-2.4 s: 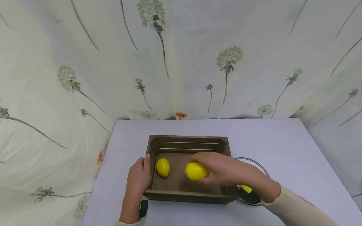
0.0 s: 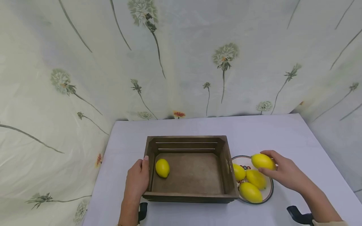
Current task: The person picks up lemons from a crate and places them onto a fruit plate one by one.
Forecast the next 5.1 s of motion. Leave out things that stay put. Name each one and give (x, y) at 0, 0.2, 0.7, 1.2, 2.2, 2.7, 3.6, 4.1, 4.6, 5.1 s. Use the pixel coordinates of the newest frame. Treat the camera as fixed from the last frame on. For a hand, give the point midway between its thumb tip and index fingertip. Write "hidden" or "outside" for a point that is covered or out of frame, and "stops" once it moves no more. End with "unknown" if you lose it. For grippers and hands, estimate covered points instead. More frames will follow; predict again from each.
yellow lemon: (263, 162) (264, 164) (262, 166) (261, 166) (255, 166) (253, 165) (250, 164) stops
right hand: (262, 159) (263, 160) (263, 163) (263, 162) (257, 162) (256, 162) (254, 160) (256, 159) (262, 157) (261, 158)

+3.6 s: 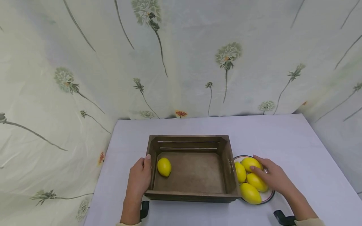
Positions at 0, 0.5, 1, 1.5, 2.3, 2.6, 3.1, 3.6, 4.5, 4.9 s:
right hand: (256, 160) (258, 159) (264, 157) (263, 158) (256, 155) (247, 154) (230, 151) (213, 151) (188, 153) (179, 154)

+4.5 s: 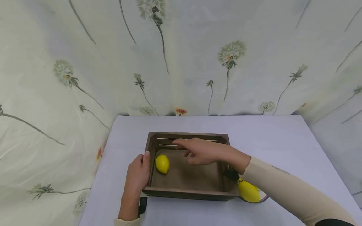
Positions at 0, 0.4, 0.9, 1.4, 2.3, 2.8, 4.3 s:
right hand: (187, 151) (178, 152) (173, 154) (172, 156) (169, 161) (169, 164) (167, 165)

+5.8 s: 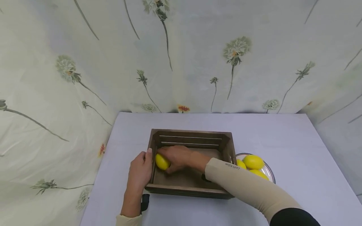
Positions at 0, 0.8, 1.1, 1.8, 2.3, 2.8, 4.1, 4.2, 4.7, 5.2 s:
yellow lemon: (162, 161) (165, 158) (167, 161) (179, 162) (192, 167) (215, 172) (272, 181) (273, 182) (272, 190) (271, 191)
right hand: (169, 160) (171, 156) (173, 160) (185, 159) (199, 164) (220, 170) (272, 179) (272, 180) (273, 187) (272, 188)

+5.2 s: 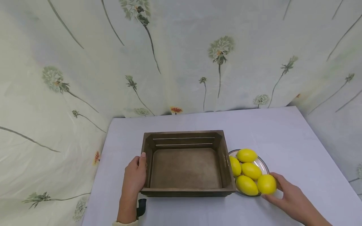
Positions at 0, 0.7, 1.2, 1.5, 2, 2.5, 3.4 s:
yellow lemon: (266, 185) (265, 182) (264, 177) stops
right hand: (267, 181) (267, 178) (267, 175) (265, 174) (265, 176) (266, 176) (271, 171)

